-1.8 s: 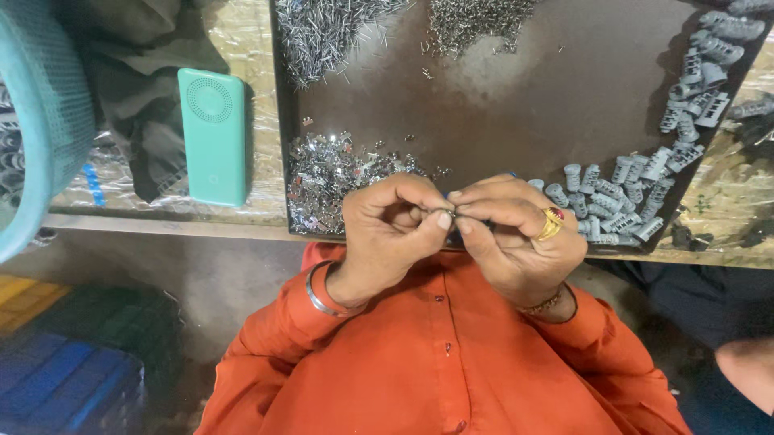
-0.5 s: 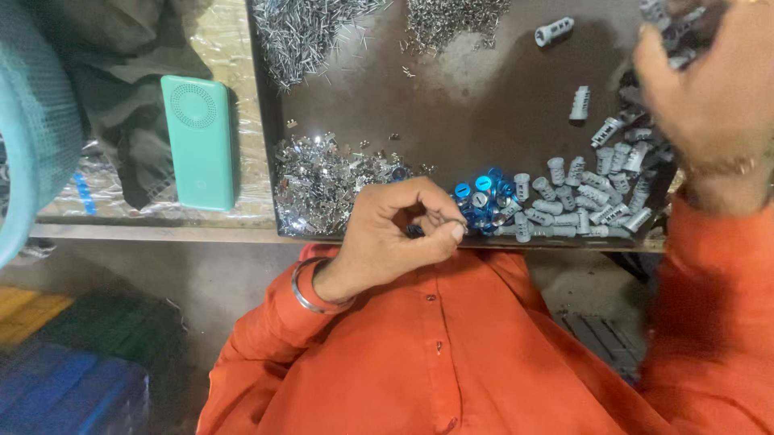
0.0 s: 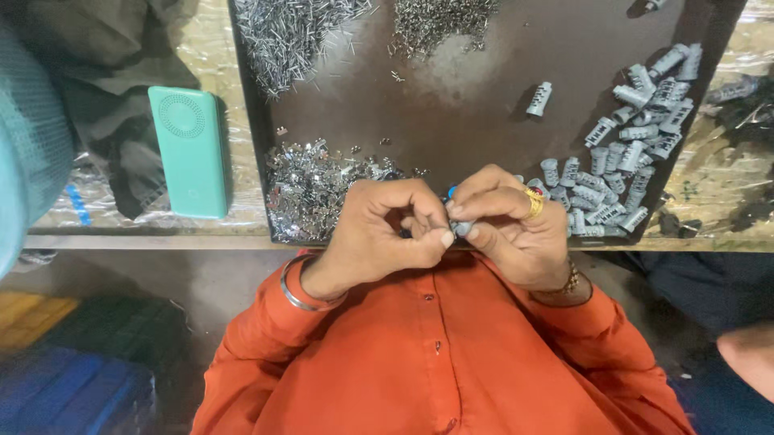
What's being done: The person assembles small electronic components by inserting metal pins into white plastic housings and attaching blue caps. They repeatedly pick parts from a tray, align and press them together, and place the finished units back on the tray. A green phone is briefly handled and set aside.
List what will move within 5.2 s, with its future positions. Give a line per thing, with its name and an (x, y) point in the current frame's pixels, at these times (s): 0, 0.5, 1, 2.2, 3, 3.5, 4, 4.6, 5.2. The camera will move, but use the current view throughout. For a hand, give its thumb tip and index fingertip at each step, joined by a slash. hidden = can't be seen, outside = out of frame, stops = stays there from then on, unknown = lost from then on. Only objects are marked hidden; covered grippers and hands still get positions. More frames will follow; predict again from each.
grey slotted cylindrical housing: (461, 227) (459, 240) (419, 206) (449, 248) (463, 241) (547, 281) hidden hidden hidden
round blue cap: hidden hidden hidden (463, 252) (479, 242) hidden hidden hidden hidden
small metal clip with pin: hidden hidden hidden hidden hidden hidden hidden (361, 177) (397, 193)
left hand: (448, 234)/(436, 231) (446, 236)/(436, 233) (414, 210)/(414, 186) (469, 258)/(485, 240) (479, 247)/(485, 222) (552, 285)/(561, 248) (501, 307)/(497, 291) (369, 202)/(357, 188) (387, 201)/(389, 186)
right hand: (471, 229)/(467, 210) (458, 242)/(456, 226) (443, 210)/(443, 200) (756, 140)/outside unknown

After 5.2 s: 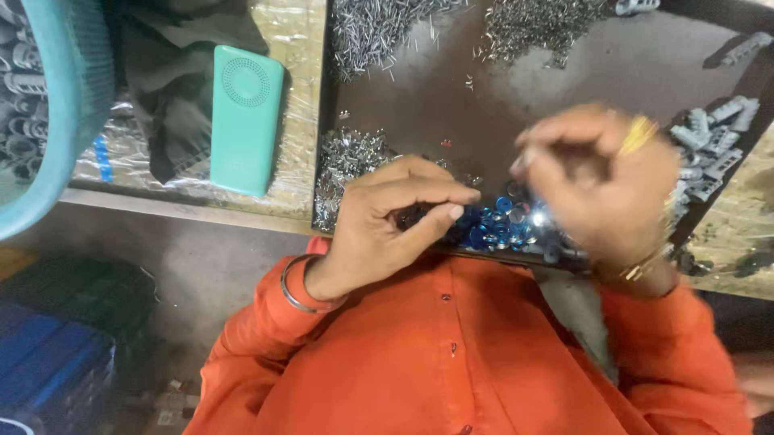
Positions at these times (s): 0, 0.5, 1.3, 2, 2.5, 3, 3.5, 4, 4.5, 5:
grey slotted cylindrical housing: (602, 126) (602, 126) (602, 126) (602, 126) (602, 126) (602, 126) (602, 126) (497, 231) (497, 247) (502, 206)
small metal clip with pin: (466, 204) (482, 230) (454, 232) (442, 207) (474, 224) (481, 235) (482, 230) (489, 236) hidden hidden
left hand: (453, 211)/(459, 197) (469, 235)/(475, 233) (452, 234)/(454, 229) (445, 204)/(438, 204) (464, 227)/(458, 225) (472, 238)/(463, 235) (475, 237)/(469, 236) (485, 243)/(478, 237) (486, 261)/(474, 256) (500, 218)/(495, 210)
right hand: (544, 137)/(546, 135) (495, 227)/(496, 226) (462, 198)/(445, 194) (440, 185)/(444, 174) (492, 224)/(499, 218) (490, 234)/(505, 228) (593, 126)/(627, 94) (515, 237)/(519, 218) (506, 261)/(519, 246) (523, 220)/(527, 223)

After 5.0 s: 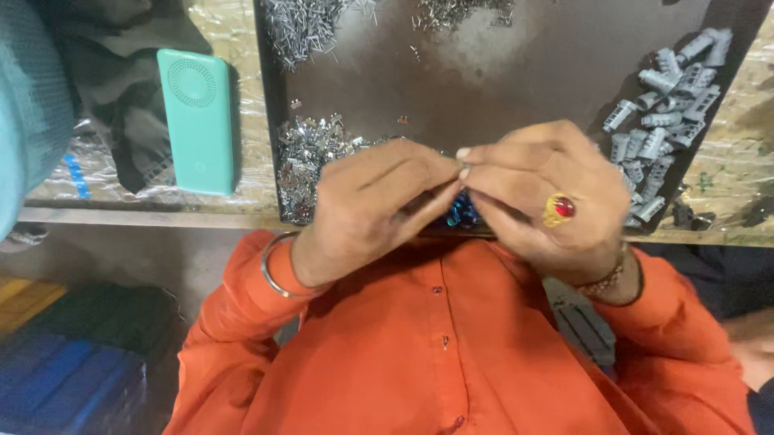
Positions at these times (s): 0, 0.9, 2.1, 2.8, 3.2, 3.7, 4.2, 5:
grey slotted cylindrical housing: (464, 172) (469, 186) (495, 204) (447, 225) (496, 241) (534, 232) (542, 241) hidden
round blue cap: hidden (489, 195) (515, 206) (462, 229) (514, 246) (555, 239) hidden hidden
left hand: (453, 180)/(444, 171) (464, 188)/(475, 167) (499, 204)/(511, 184) (466, 227)/(483, 211) (510, 250)/(526, 236) (550, 248)/(563, 226) (558, 256)/(571, 229) (514, 320)/(487, 300)
right hand: (477, 179)/(475, 179) (508, 201)/(510, 175) (531, 212)/(538, 201) (765, 206)/outside (749, 169)/(767, 162) (737, 219)/(749, 200) (576, 246)/(578, 225) (415, 131)/(418, 113)

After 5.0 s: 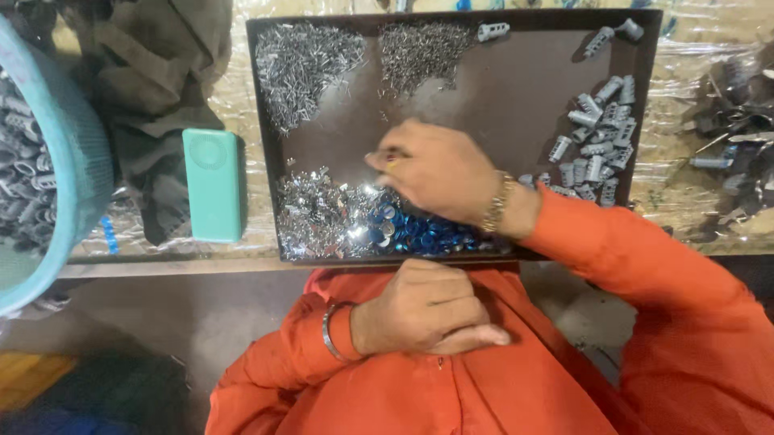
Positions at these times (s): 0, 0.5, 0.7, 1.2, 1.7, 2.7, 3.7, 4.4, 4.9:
small metal clip with pin: hidden hidden (368, 204) (381, 214) (391, 214) (391, 221) (415, 216) stops
left hand: (494, 334)/(467, 317) (354, 206)/(341, 181) (359, 208)/(353, 192) (378, 217)/(372, 203) (385, 216)/(384, 207) (379, 224)/(383, 222) (406, 217)/(410, 212) (414, 227)/(411, 228) (414, 223)/(414, 218)
right hand: (388, 174)/(390, 160) (370, 201)/(368, 193) (385, 174)/(379, 177) (482, 92)/(478, 89) (471, 85)/(467, 81) (340, 114)/(327, 87) (430, 221)/(437, 209) (424, 225)/(429, 217) (431, 222)/(443, 213)

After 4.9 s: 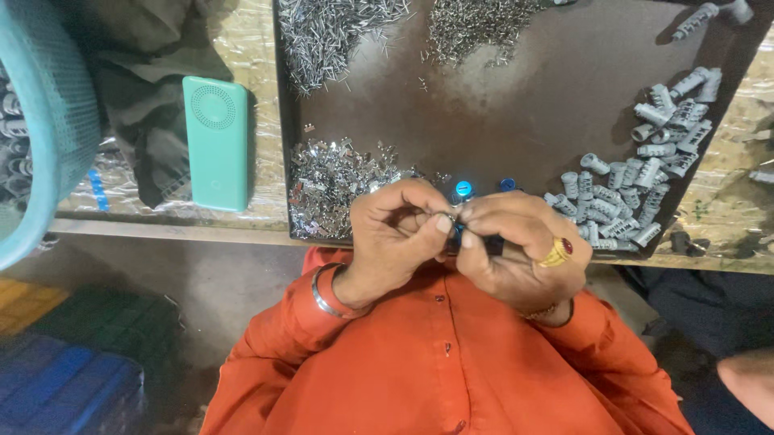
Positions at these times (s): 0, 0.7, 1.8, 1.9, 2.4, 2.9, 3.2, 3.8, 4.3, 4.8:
green mobile phone: (216, 144) (216, 144) (216, 144) (216, 144) (216, 144) (216, 144) (216, 144) (216, 144) (220, 141) (187, 133)
grey slotted cylindrical housing: hidden hidden hidden hidden (486, 230) (482, 237) (491, 245) (450, 241) (465, 230) (485, 230)
small metal clip with pin: (455, 216) (461, 217) (468, 235) (470, 241) (477, 236) hidden hidden hidden hidden hidden
left hand: (445, 217)/(445, 212) (452, 221)/(454, 213) (457, 237)/(459, 230) (457, 243)/(458, 235) (471, 241)/(466, 237) (466, 246)/(456, 245) (469, 254)/(459, 255) (442, 247)/(431, 239) (245, 184)/(194, 140) (182, 166)/(166, 124)
right hand: (468, 223)/(485, 217) (473, 215)/(484, 207) (466, 239)/(478, 223) (489, 227)/(511, 188) (493, 224)/(490, 205) (492, 246)/(492, 229) (510, 246)/(492, 233) (455, 258)/(459, 244) (457, 230)/(474, 235) (475, 228)/(500, 233)

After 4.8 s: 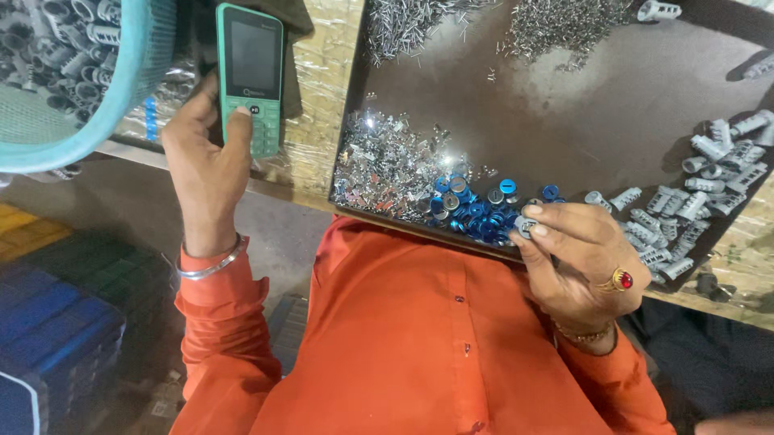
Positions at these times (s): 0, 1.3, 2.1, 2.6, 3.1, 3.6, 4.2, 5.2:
green mobile phone: (252, 80) (272, 82) (274, 89) (272, 90) (271, 90) (252, 83) (279, 85) (279, 85)
grey slotted cylindrical housing: (526, 226) (522, 224) (522, 222) (524, 223) (524, 223) (528, 223) (466, 256) (493, 214)
left hand: (239, 111)/(234, 67) (257, 138)/(213, 67) (263, 124)/(241, 71) (264, 125)/(240, 70) (264, 124)/(238, 70) (256, 115)/(223, 71) (457, 274)/(457, 239) (493, 221)/(502, 202)
right hand: (515, 224)/(542, 231) (512, 221)/(541, 226) (511, 221)/(542, 226) (513, 222)/(541, 226) (513, 224)/(540, 227) (517, 224)/(545, 227) (476, 266)/(481, 269) (577, 198)/(594, 179)

